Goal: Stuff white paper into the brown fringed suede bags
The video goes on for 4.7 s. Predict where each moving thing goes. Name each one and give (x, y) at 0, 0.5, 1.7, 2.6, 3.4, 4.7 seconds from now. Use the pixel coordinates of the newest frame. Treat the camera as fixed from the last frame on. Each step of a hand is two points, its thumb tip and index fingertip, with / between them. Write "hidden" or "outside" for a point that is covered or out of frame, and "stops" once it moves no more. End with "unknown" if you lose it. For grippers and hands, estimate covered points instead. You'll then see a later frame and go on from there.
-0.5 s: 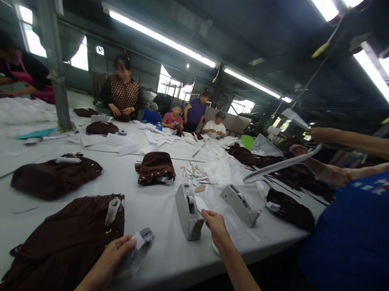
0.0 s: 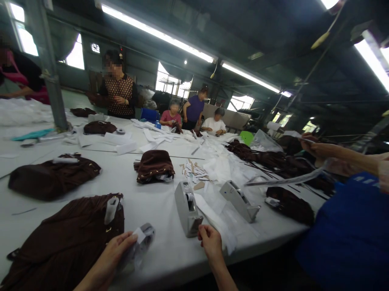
piece of clear tape: (198, 226) (153, 247) (139, 235) hidden hidden hidden
left hand: (139, 233)/(143, 235) (141, 232)/(143, 238) (139, 228)/(140, 237) (135, 230)/(135, 239) (144, 237)/(145, 230) (147, 240)/(133, 220)
right hand: (198, 226)/(198, 234) (154, 244)/(155, 252) (141, 231)/(144, 243) (140, 237)/(141, 243) (148, 235)/(156, 223) (160, 230)/(167, 223)

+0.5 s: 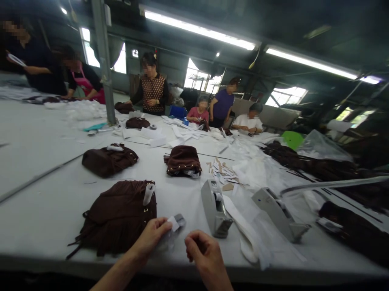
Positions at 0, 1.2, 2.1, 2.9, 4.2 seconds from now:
piece of clear tape: (186, 238) (172, 224) hidden hidden hidden
left hand: (175, 222)/(175, 228) (173, 218)/(173, 226) (170, 218)/(169, 226) (177, 227)/(177, 221) (179, 231)/(166, 208)
right hand: (187, 236)/(187, 244) (174, 221)/(176, 233) (172, 225)/(173, 232) (181, 227)/(186, 217) (191, 225)/(196, 220)

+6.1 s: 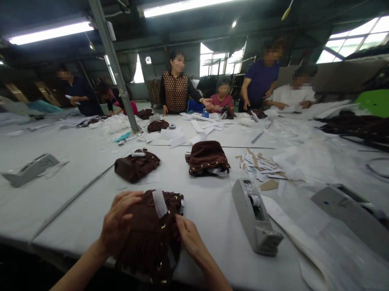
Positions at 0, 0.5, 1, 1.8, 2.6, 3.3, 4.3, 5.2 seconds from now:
brown fringed suede bag: (149, 234) (162, 233) (174, 232) (167, 242) (144, 240) (140, 250) (141, 243) (145, 249)
small white paper wrap: hidden hidden hidden hidden (181, 230) (184, 240) (194, 249) (190, 262)

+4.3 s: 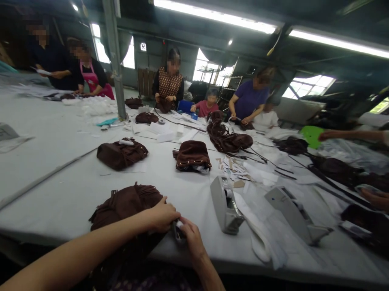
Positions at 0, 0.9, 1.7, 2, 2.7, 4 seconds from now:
brown fringed suede bag: (129, 222) (131, 228) (133, 229) (135, 226) (135, 223) (140, 218)
small white paper wrap: (179, 226) (174, 235) (171, 236) (164, 224) hidden hidden
left hand: (172, 221)/(180, 216) (172, 216)/(174, 218) (146, 209)/(149, 200) (146, 204)/(146, 205) (154, 210)/(154, 211) (149, 202)/(153, 201)
right hand: (180, 223)/(174, 218) (177, 224)/(176, 240) (172, 226)/(171, 230) (168, 217)/(167, 218) (167, 213)/(167, 193) (175, 202)/(184, 190)

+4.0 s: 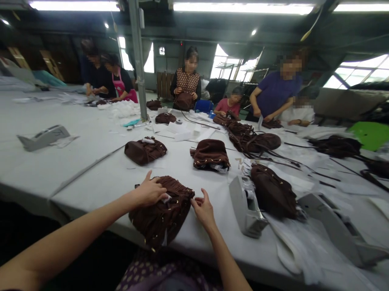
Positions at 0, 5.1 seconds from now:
brown fringed suede bag: (161, 210) (147, 140)
right hand: (193, 199)/(202, 189) (222, 163)/(219, 153)

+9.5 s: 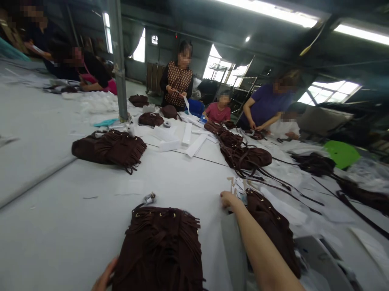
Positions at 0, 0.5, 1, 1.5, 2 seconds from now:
brown fringed suede bag: (160, 254) (165, 253) (155, 272) (153, 289) (153, 288)
small white paper strip: hidden (238, 195) outside outside outside

